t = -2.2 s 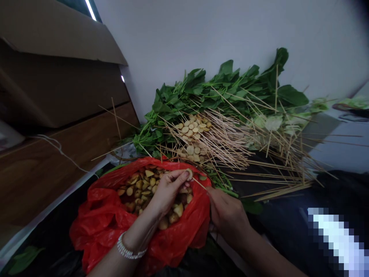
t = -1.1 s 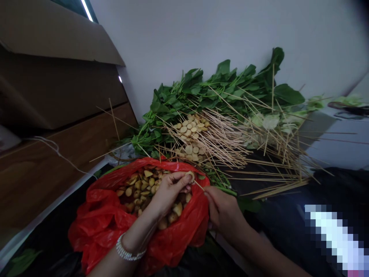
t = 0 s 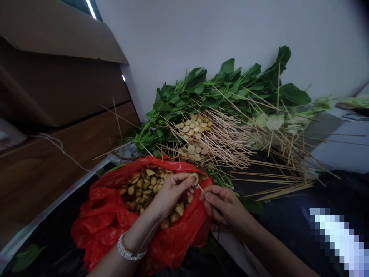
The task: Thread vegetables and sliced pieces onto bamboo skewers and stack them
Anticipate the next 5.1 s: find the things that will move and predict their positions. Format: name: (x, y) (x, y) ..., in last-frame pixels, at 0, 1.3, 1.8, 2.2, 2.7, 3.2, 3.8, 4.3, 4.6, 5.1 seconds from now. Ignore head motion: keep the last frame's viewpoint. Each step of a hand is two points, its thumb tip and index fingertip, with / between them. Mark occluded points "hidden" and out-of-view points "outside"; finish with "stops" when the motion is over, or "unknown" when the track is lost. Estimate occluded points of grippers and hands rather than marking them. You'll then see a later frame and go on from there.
bamboo skewer: (202, 190) (218, 180) (214, 182) (211, 185) (202, 194) (199, 199) (200, 198) (200, 197) stops
round potato slice: (194, 179) (213, 172) (209, 175) (206, 177) (197, 187) (193, 193) (195, 192) (195, 190) stops
oval potato slice: hidden hidden hidden (163, 198) (171, 176) (176, 169) (178, 171) (181, 169) (182, 170) (185, 172)
left hand: (198, 178)/(198, 186) (183, 174)/(185, 179) (178, 197)/(176, 196) (166, 206)/(167, 199) (176, 170)/(175, 168) (176, 170)/(176, 165) (180, 170)/(180, 166) (184, 169)/(185, 169) (185, 170)/(185, 170) (187, 171)/(189, 173)
right hand: (204, 193)/(200, 202) (219, 183)/(214, 188) (215, 185)/(210, 189) (213, 188)/(208, 191) (206, 196)/(201, 204) (201, 202)/(197, 214) (202, 202)/(199, 214) (202, 200)/(199, 211) (206, 202)/(199, 199) (205, 201)/(201, 208)

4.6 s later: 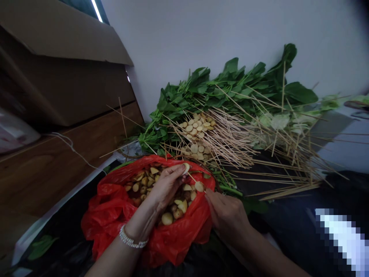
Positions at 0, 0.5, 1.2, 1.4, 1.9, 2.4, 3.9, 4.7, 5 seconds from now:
bamboo skewer: (205, 192) (205, 193) (203, 194) (204, 192) (203, 189) (203, 188) (202, 191) (209, 184) (209, 183)
round potato slice: (199, 186) (199, 187) (198, 187) (199, 186) (198, 183) (195, 179) (196, 184) (205, 177) (204, 176)
oval potato slice: (186, 168) (188, 170) (189, 170) (191, 171) (193, 174) (189, 171) (192, 173) (199, 167) (198, 167)
left hand: (188, 168)/(189, 168) (190, 169)/(192, 171) (192, 170)/(194, 173) (192, 170)/(195, 174) (195, 173)/(198, 176) (196, 175)/(194, 172) (194, 171)/(196, 171) (173, 182)/(170, 183) (173, 193)/(171, 188)
right hand: (208, 199)/(202, 196) (208, 198)/(203, 205) (205, 195)/(202, 206) (207, 198)/(203, 199) (205, 193)/(201, 203) (207, 194)/(204, 203) (202, 194)/(199, 205) (212, 187)/(206, 190) (212, 187)/(206, 191)

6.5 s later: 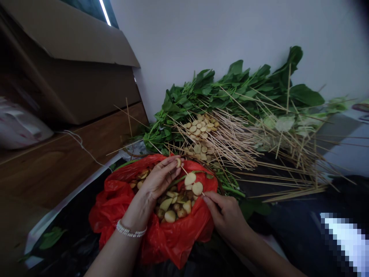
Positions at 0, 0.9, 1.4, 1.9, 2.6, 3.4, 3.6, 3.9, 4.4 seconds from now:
small potato slice: (178, 162) (182, 164) (184, 165) (185, 165) (186, 165) (186, 166) stops
left hand: (179, 163)/(179, 157) (185, 162)/(188, 162) (188, 164)/(190, 164) (189, 165)/(191, 165) (190, 165)/(192, 165) (191, 166)/(193, 166) stops
right hand: (205, 198)/(202, 209) (208, 198)/(204, 203) (207, 197)/(205, 207) (207, 198)/(203, 205) (210, 197)/(204, 195) (206, 194)/(202, 203) (212, 197)/(204, 192) (206, 192)/(201, 203) (207, 192)/(204, 204)

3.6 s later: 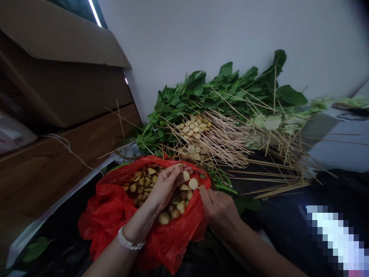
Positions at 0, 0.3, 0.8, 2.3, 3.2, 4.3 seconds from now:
bamboo skewer: (199, 189) (198, 190) (199, 190) (220, 145) hidden hidden
round potato slice: (194, 184) (192, 185) (193, 185) (208, 133) (206, 144) (206, 144)
oval potato slice: (186, 175) (185, 177) (186, 176) (201, 129) (199, 141) (199, 141)
small potato slice: (180, 167) (180, 167) (181, 168) (198, 125) hidden hidden
left hand: (184, 166)/(186, 167) (184, 167)/(187, 167) (185, 168)/(187, 168) (179, 164)/(183, 165) (171, 160)/(178, 177) (163, 156)/(167, 170)
right hand: (205, 196)/(198, 192) (199, 192)/(194, 203) (200, 192)/(197, 204) (224, 145)/(222, 146) (256, 178)/(253, 180) (253, 173)/(249, 174)

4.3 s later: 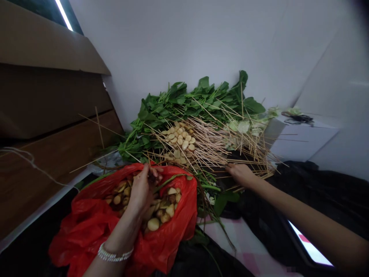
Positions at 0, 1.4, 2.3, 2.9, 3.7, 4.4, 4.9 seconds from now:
bamboo skewer: (226, 167) (192, 188) (191, 187) (192, 186) (191, 187) (196, 180) (193, 186)
left hand: (150, 163)/(156, 176) (157, 206)/(150, 206) (168, 181)/(166, 173) (165, 178)/(166, 171) (168, 178)/(164, 164) (166, 175)/(168, 167) (167, 175)/(167, 173)
right hand: (232, 171)/(229, 172) (196, 193)/(191, 188) (199, 195)/(190, 185) (201, 193)/(191, 183) (201, 193)/(191, 185) (207, 188)/(197, 179) (204, 192)/(193, 183)

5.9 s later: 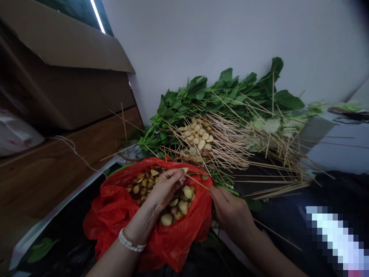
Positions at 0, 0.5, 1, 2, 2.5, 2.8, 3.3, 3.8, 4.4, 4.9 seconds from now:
bamboo skewer: (209, 189) (209, 192) (208, 192) (205, 195) (205, 197) (207, 192) (205, 194) (204, 198) (207, 188) (206, 192)
wedge-shaped potato slice: (184, 172) (187, 173) (190, 176) (191, 176) (189, 175) (190, 175) (189, 176) (194, 180) (198, 175) (195, 177)
left hand: (185, 172)/(185, 172) (189, 174)/(189, 173) (191, 177)/(191, 179) (191, 178)/(192, 179) (190, 177)/(191, 179) (191, 176)/(191, 178) (191, 178)/(191, 182) (195, 182)/(198, 182) (159, 170)/(163, 167) (165, 168)/(165, 167)
right hand: (215, 197)/(208, 190) (213, 198)/(208, 201) (213, 197)/(210, 207) (206, 196)/(202, 203) (208, 197)/(207, 212) (212, 201)/(207, 207) (207, 199)/(201, 199) (204, 197)/(199, 208) (208, 191)/(204, 196) (206, 194)/(201, 199)

